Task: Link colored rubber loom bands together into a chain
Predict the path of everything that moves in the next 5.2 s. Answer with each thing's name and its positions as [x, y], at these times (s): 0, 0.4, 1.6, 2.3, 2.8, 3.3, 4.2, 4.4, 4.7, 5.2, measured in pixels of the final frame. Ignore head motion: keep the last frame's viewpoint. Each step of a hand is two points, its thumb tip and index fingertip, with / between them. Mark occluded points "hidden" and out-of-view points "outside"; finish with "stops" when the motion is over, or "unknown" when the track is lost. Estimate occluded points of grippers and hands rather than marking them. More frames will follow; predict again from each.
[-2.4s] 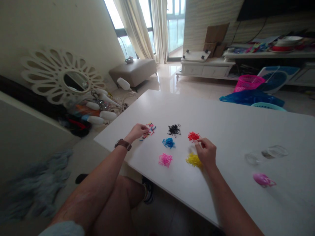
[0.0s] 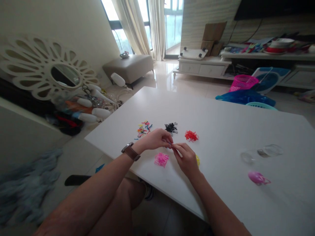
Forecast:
pink loom band: [172, 146] [168, 154] hidden hidden hidden hidden hidden hidden hidden hidden
blue loom band: hidden [167, 135] [175, 143] [168, 137] hidden hidden hidden hidden hidden hidden
left hand: [173, 147]/[173, 145] [167, 136]/[166, 138] [171, 144]/[173, 143] [166, 144]/[169, 136] [167, 147]/[170, 142] [145, 130]/[147, 127] [143, 129]/[142, 129] [143, 130]/[141, 130] [144, 129]/[144, 128] [153, 129]/[152, 129]
right hand: [175, 150]/[170, 146] [171, 154]/[168, 156] [178, 146]/[176, 146] [178, 146]/[177, 144] [178, 147]/[176, 147] [178, 148]/[175, 147] [176, 148]/[173, 148] stops

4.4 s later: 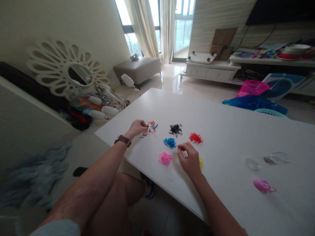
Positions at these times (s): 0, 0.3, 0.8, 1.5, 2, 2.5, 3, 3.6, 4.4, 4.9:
yellow loom band: hidden hidden [157, 128] [178, 145] [186, 146] [195, 156] hidden hidden hidden hidden
small bunch of black loom bands: hidden hidden [157, 126] [177, 144] [176, 144] [176, 146] [183, 147] [185, 146] [172, 126] [186, 140]
left hand: [149, 129]/[146, 128] [149, 129]/[149, 127] [158, 129]/[157, 129] [177, 148]/[178, 147] [176, 147]/[177, 146] [174, 149]/[177, 147] [183, 150]/[183, 149] [185, 148]/[182, 146] [173, 127]/[171, 128] [186, 143]/[184, 143]
right hand: [180, 149]/[177, 149] [180, 149]/[177, 149] [179, 149]/[177, 149] [181, 146]/[179, 146] [187, 145]/[188, 145] [199, 158]/[197, 160] [186, 153]/[183, 150] [188, 149]/[185, 150] [193, 145]/[190, 143] [189, 146]/[187, 139]

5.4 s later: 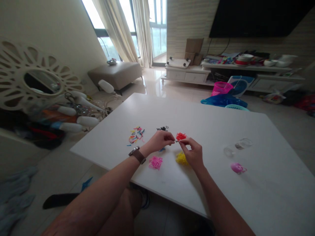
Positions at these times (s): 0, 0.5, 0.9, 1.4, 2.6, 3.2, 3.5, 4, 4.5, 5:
small bunch of black loom bands: [176, 141] [163, 131] [177, 140] [166, 132] hidden hidden hidden hidden hidden hidden
left hand: [174, 142]/[174, 142] [163, 131]/[161, 131] [175, 143]/[176, 141] [166, 132]/[166, 134] [137, 135]/[137, 130] [138, 134]/[139, 133] [139, 132]/[139, 131] [141, 135]/[142, 132] [141, 136]/[141, 137] [164, 143]/[165, 143]
right hand: [181, 142]/[180, 144] [182, 142]/[181, 143] [181, 142]/[179, 144] [181, 142]/[180, 140] [182, 142]/[180, 141] [180, 143]/[178, 143] [180, 143]/[178, 143] [179, 144]/[177, 144] [178, 145]/[176, 145] [174, 148]/[174, 146]

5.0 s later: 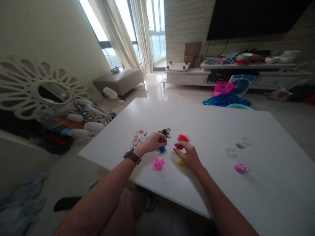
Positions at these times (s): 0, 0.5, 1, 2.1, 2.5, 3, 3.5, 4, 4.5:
red loom band: [167, 143] [185, 141] hidden hidden hidden hidden hidden hidden hidden
black loom band: hidden hidden [170, 141] [176, 145] [175, 145] [174, 146] [167, 134] hidden hidden
left hand: [166, 145]/[166, 145] [171, 146]/[171, 143] [171, 145]/[170, 142] [159, 146]/[162, 144] [165, 143]/[166, 142] [172, 147]/[173, 147] [168, 135]/[166, 134] [157, 137]/[157, 136] [155, 140]/[159, 141]
right hand: [175, 149]/[175, 147] [185, 141]/[185, 142] [183, 143]/[181, 142] [179, 146]/[178, 145] [178, 146]/[177, 146] [177, 147]/[176, 147] [178, 145]/[178, 143] [177, 146]/[177, 145] [177, 147]/[176, 148]

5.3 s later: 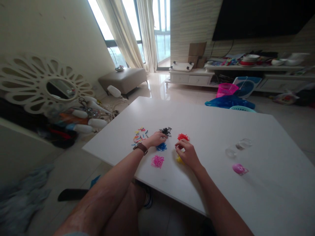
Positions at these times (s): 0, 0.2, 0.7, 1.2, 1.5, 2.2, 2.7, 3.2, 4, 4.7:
small bunch of mixed loom bands: hidden hidden hidden hidden hidden hidden [148, 134] [149, 136] [147, 133] [139, 152]
left hand: [166, 140]/[168, 139] [165, 137]/[168, 135] [140, 136]/[143, 133] [143, 138]/[145, 137] [143, 139]/[146, 136] [146, 141]/[148, 138] [148, 136]/[149, 133] [149, 138]/[149, 137] [145, 135]/[148, 136] [140, 152]/[142, 151]
right hand: [177, 147]/[175, 149] [177, 147]/[175, 149] [177, 147]/[176, 148] [177, 147]/[175, 148] [177, 148]/[175, 149] [176, 148]/[175, 149] [177, 148]/[175, 150] [178, 146]/[176, 148] [174, 141]/[170, 138] [182, 203]/[178, 202]

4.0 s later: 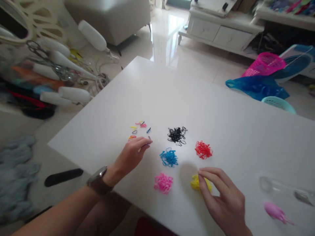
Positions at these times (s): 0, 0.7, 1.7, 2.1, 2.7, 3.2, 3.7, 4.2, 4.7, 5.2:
small bunch of mixed loom bands: [150, 140] [138, 209] outside outside [162, 219] [155, 201] [151, 211] [154, 202] [163, 202] [170, 208]
left hand: [148, 145]/[152, 145] [141, 212]/[145, 207] outside/[166, 225] outside [171, 232]/[163, 207] [155, 203]/[152, 191] [150, 226]/[149, 203] [159, 204]/[152, 192] [169, 212]/[162, 196] [171, 219]/[167, 192]
right hand: [202, 179]/[197, 176] outside outside outside [179, 227]/[175, 223] [171, 195]/[167, 194] [152, 220]/[151, 204] [177, 203]/[172, 199] [208, 178]/[205, 175] [185, 198]/[183, 183]

